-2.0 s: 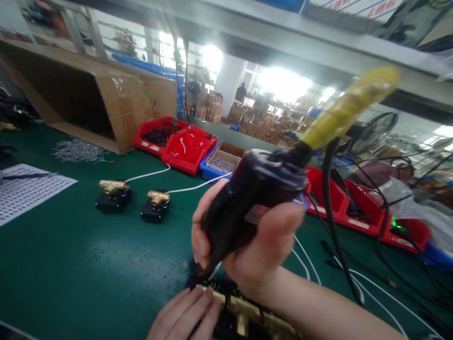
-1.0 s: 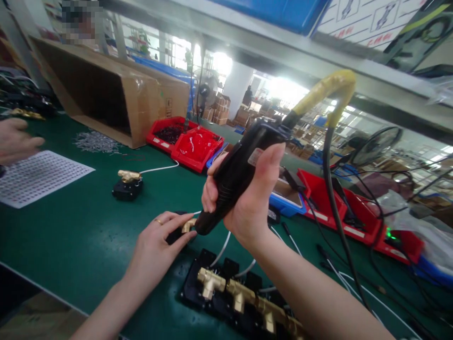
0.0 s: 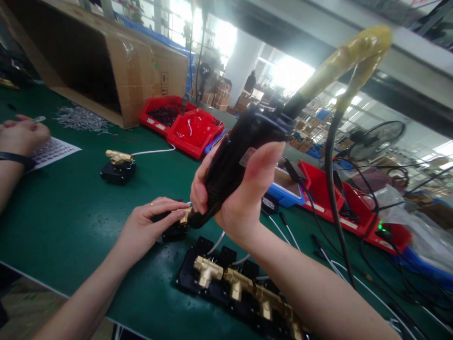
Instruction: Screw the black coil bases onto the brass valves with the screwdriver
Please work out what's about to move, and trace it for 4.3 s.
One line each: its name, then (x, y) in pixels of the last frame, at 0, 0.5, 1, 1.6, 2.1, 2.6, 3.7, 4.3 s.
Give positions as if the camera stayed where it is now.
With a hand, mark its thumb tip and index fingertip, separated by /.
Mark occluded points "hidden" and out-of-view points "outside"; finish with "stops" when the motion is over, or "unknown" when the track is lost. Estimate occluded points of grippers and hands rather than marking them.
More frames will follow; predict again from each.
black electric screwdriver: (236, 162) (266, 145) (217, 154) (206, 153) (201, 155) (197, 165) (243, 137) (243, 127)
brass valve with black coil base: (177, 226) (173, 224) (161, 228) (154, 231) (147, 234) (154, 234) (234, 223) (242, 224)
left hand: (189, 212)/(189, 207) (190, 211)/(190, 209) (188, 209)/(184, 213) (188, 212)/(186, 216) (188, 212)/(182, 221) (185, 214)/(183, 217) (175, 234)/(185, 222) (176, 234)/(187, 219)

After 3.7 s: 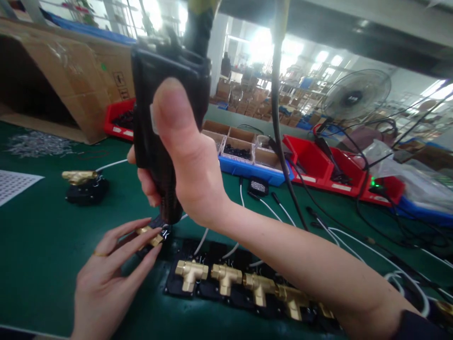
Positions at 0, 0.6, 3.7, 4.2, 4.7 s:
black electric screwdriver: (164, 127) (150, 116) hidden hidden (166, 84)
brass valve with black coil base: (153, 236) (152, 238) hidden hidden (156, 260)

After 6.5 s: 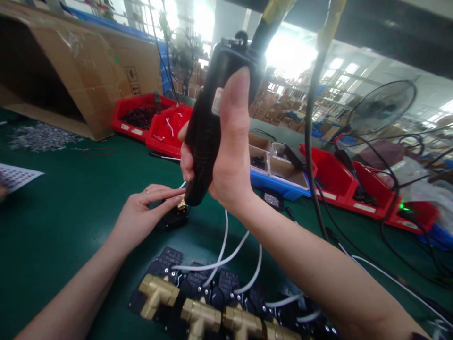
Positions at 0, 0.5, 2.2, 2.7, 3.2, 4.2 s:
black electric screwdriver: (214, 123) (210, 124) (169, 118) (163, 135) (181, 121) (209, 99)
brass valve with black coil base: (176, 212) (173, 212) (153, 217) (150, 218) (204, 211) (241, 202)
left hand: (185, 201)/(184, 193) (185, 199)/(184, 194) (183, 198)/(178, 206) (182, 200)/(174, 212) (187, 206)/(188, 211) (190, 213)/(182, 216)
right hand: (232, 60)/(182, 147) (240, 54)/(178, 145) unknown

